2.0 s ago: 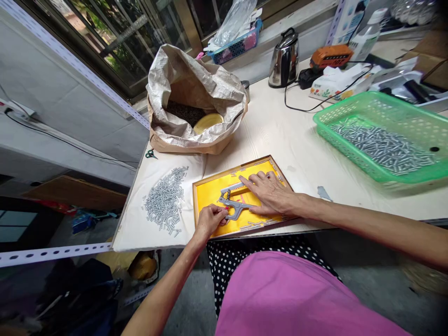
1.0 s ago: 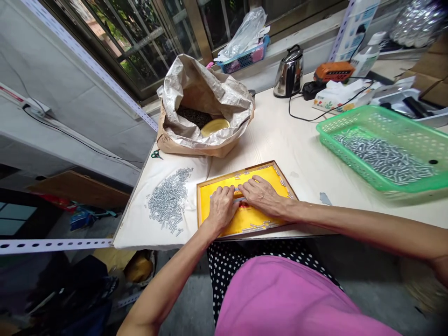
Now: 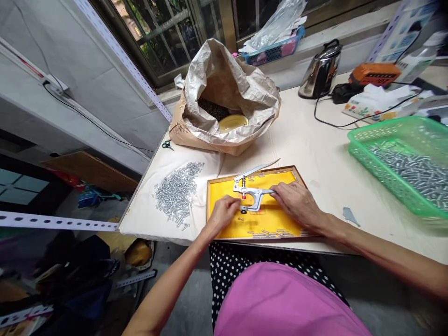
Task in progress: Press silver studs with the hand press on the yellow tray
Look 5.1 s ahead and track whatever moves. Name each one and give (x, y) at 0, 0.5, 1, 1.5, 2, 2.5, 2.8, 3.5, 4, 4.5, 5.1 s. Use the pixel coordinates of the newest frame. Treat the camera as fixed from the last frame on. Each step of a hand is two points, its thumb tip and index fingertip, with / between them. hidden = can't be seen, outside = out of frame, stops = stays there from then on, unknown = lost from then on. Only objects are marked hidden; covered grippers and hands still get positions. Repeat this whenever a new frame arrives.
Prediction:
silver hand press pliers: (253, 190) (246, 200) (242, 202) (241, 203) (240, 204) (241, 204) (241, 206) (244, 207) (245, 209) (247, 207) (251, 202)
left hand: (237, 203)/(242, 204) (188, 201)/(189, 202) (192, 203)/(192, 204) (221, 207)/(218, 204) (238, 211)/(232, 215) (236, 216)/(234, 219) (238, 219)/(235, 221) (242, 221)/(236, 224) (244, 221)/(237, 225) (249, 216)/(246, 200) (250, 206)/(249, 202)
right hand: (273, 195)/(272, 195) (266, 202)/(267, 206) (261, 201)/(262, 208) (259, 203)/(260, 206) (259, 204)/(259, 207) (258, 204)/(260, 208) (256, 206)/(258, 205) (253, 181)/(253, 183) (260, 214)/(249, 187) (258, 214)/(254, 195) (254, 204)/(256, 201)

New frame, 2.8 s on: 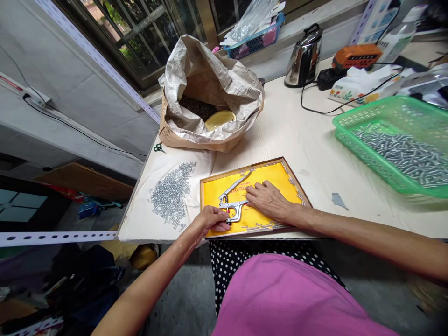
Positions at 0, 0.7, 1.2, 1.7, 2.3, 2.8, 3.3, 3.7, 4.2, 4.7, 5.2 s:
silver hand press pliers: (234, 203) (237, 203) (238, 205) (239, 203) (243, 198) (236, 197) (236, 202) (233, 203) (233, 205) (233, 206) (233, 209)
left hand: (231, 216)/(229, 218) (236, 218)/(230, 221) (238, 217)/(231, 221) (241, 212)/(237, 197) (243, 201)/(241, 198) (248, 210)/(249, 209) (183, 206)/(185, 208) (204, 205)/(205, 205) (219, 211)/(221, 214) (221, 214)/(222, 217) (223, 217)/(222, 222)
right hand: (248, 201)/(250, 200) (243, 176)/(244, 179) (253, 208)/(240, 183) (250, 208)/(245, 190) (246, 200)/(248, 197) (253, 181)/(253, 183) (256, 182)/(255, 184) (254, 178)/(252, 180) (254, 177)/(249, 178) (251, 179)/(250, 180) (246, 202)/(242, 186)

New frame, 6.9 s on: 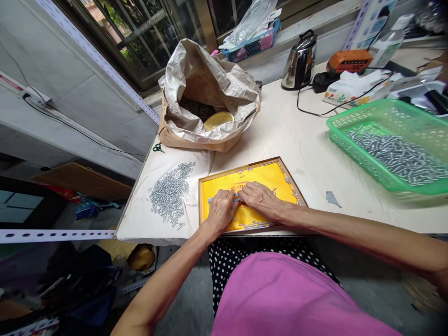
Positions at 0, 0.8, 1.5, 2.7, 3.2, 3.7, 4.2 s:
left hand: (237, 202)/(236, 197) (242, 207)/(242, 206) (188, 191)/(189, 193) (232, 204)/(229, 207) (233, 206)/(231, 210) stops
right hand: (245, 198)/(242, 199) (244, 177)/(247, 178) (262, 173)/(263, 174) (250, 172)/(253, 172) (248, 177)/(250, 173) (254, 213)/(245, 177) (253, 205)/(245, 178)

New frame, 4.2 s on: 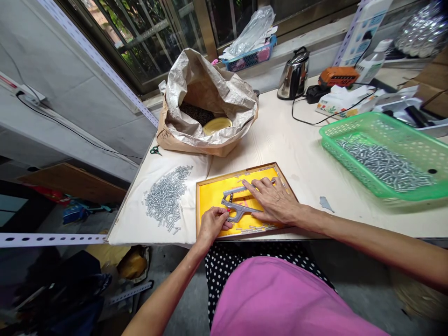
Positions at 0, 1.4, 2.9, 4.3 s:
silver hand press pliers: (238, 205) (238, 192) (259, 184) (235, 200)
left hand: (230, 212)/(228, 214) (238, 200)/(240, 193) (239, 211)/(228, 201) (182, 211)/(183, 212)
right hand: (250, 209)/(243, 182) (241, 198)/(238, 180) (284, 180)/(283, 181) (250, 180)/(251, 180)

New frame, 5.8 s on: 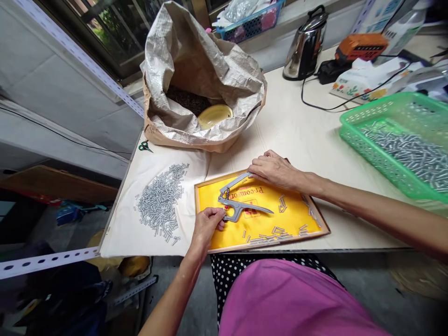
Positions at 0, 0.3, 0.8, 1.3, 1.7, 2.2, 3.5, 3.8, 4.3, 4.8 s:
silver hand press pliers: (237, 202) (237, 201) (237, 208) (236, 216) (235, 216) (234, 212) (232, 209) (243, 215) (250, 205) (243, 204)
left hand: (228, 209)/(224, 213) (229, 209)/(224, 214) (230, 215)/(224, 219) (228, 221)/(223, 225) (228, 220)/(222, 225) (234, 218)/(233, 197) (229, 187)/(229, 185) (195, 178)/(196, 181) (181, 191)/(184, 193) (198, 194)/(198, 193)
right hand: (250, 175)/(253, 177) (248, 175)/(251, 175) (249, 185)/(243, 181) (252, 231)/(243, 192) (253, 223)/(242, 194) (244, 216)/(230, 197) (249, 207)/(250, 211) (264, 209)/(263, 214) (274, 207)/(271, 208) (268, 204)/(264, 208)

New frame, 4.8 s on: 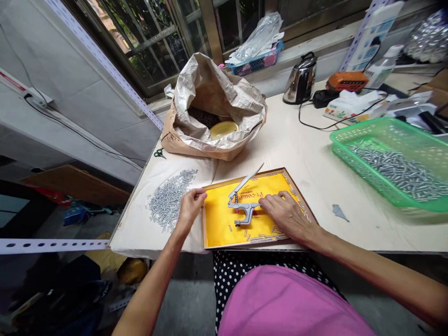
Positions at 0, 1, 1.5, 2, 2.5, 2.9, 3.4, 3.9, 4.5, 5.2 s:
silver hand press pliers: (245, 204) (240, 204) (241, 206) (243, 206) (243, 208) (248, 205) (248, 202) (239, 210) (253, 195) (276, 186)
left hand: (205, 194)/(206, 194) (235, 215)/(233, 216) (236, 217)/(233, 222) (235, 218)/(233, 223) (234, 214)/(230, 214) (252, 214)/(250, 194) (249, 207)/(246, 204) (237, 197)/(236, 197) (211, 214)/(212, 215) (195, 213)/(195, 217)
right hand: (267, 205)/(264, 209) (258, 204)/(257, 207) (258, 208)/(256, 209) (255, 213)/(246, 186) (255, 213)/(252, 194) (258, 216)/(251, 194) (254, 202)/(255, 201) (253, 207)/(252, 207) (275, 200)/(272, 201) (298, 198)/(293, 196)

